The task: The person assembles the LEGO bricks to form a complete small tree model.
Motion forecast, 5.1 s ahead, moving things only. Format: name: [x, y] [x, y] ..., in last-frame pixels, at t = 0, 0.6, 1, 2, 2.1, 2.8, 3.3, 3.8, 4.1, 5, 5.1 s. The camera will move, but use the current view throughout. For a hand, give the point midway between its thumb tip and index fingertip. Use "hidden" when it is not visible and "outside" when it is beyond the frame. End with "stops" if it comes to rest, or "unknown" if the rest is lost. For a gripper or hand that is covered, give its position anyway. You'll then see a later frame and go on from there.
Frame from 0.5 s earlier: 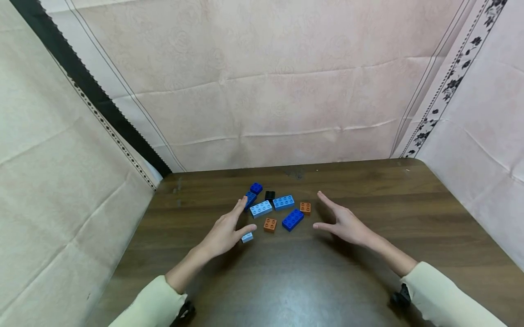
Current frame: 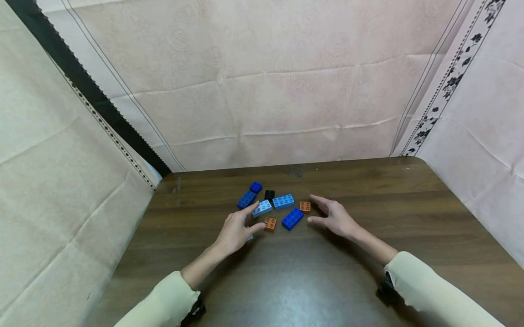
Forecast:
small orange LEGO brick: [270, 224] [270, 224] [270, 224] [266, 217] [266, 214] [268, 213] [274, 223] [277, 229] [279, 232] [283, 233] [284, 232]
small orange LEGO brick: [305, 207] [305, 207] [305, 206] [302, 207] [300, 210] [283, 231] [282, 236] [283, 237] stops
left hand: [261, 213] [267, 219] [269, 220] [264, 216] [264, 214] [265, 213] [272, 224] [275, 229] [278, 230] [281, 232] [283, 232]
right hand: [308, 207] [306, 206] [305, 206] [302, 208] [299, 211] [283, 231] stops

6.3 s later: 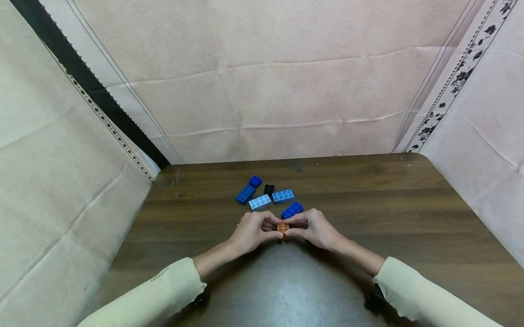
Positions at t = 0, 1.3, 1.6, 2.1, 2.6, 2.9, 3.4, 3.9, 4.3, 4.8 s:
small black LEGO brick: [269, 190] [269, 190] [269, 190] [270, 189] [269, 189] [268, 188] [266, 187] [275, 204] [281, 221] [282, 225]
left hand: [281, 230] [270, 187] [270, 186] [270, 187] [269, 187] [268, 186] [266, 186] [274, 202] [280, 219] [280, 223]

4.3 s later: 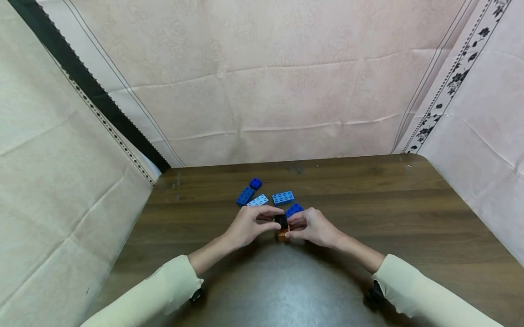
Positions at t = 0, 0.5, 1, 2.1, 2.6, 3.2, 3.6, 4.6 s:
left hand: [280, 220] [281, 224] [282, 225] [281, 227] [282, 227] [281, 227] [282, 226] [256, 194]

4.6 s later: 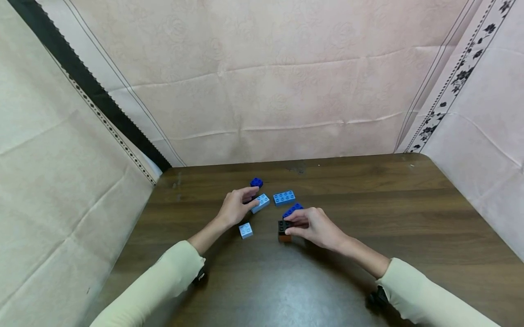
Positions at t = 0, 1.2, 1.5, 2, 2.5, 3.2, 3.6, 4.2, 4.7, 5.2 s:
long pale blue LEGO brick: [260, 203] [259, 203] [259, 206] [264, 216] [268, 222] stops
left hand: [257, 194] [259, 203] [260, 204] [266, 215] [270, 222] [275, 226] [275, 224] [281, 224] stops

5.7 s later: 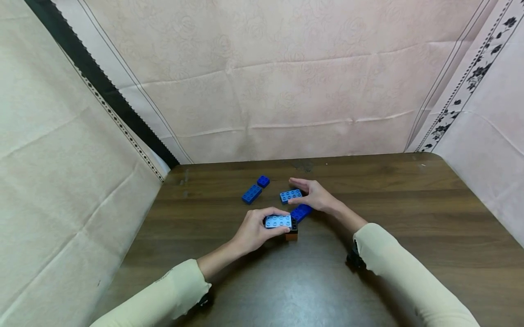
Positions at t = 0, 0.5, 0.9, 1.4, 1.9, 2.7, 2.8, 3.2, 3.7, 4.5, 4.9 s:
long sky blue LEGO brick: [291, 195] [289, 197] [290, 197] [291, 196] [301, 207] [304, 221] stops
left hand: [288, 222] [287, 222] [287, 222] [287, 223] [288, 223] [288, 223] [288, 223] [288, 223] [288, 222] [286, 222] [272, 209]
right hand: [288, 189] [287, 193] [287, 196] [289, 197] [297, 205] [295, 221] [293, 221] stops

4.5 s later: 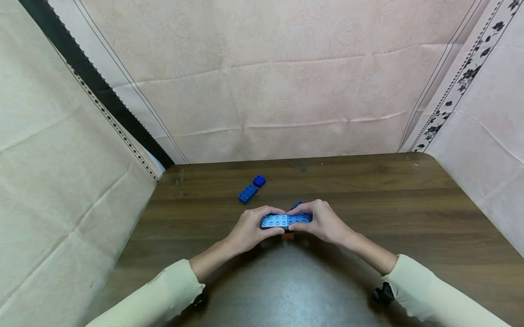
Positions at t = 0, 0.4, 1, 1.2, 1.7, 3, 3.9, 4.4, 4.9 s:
long dark blue LEGO brick: [248, 193] [248, 193] [248, 193] [248, 193] [248, 193] [258, 201] [278, 216] stops
left hand: [282, 221] [268, 208] [246, 197] [243, 196] [244, 192] [255, 202] [278, 216] stops

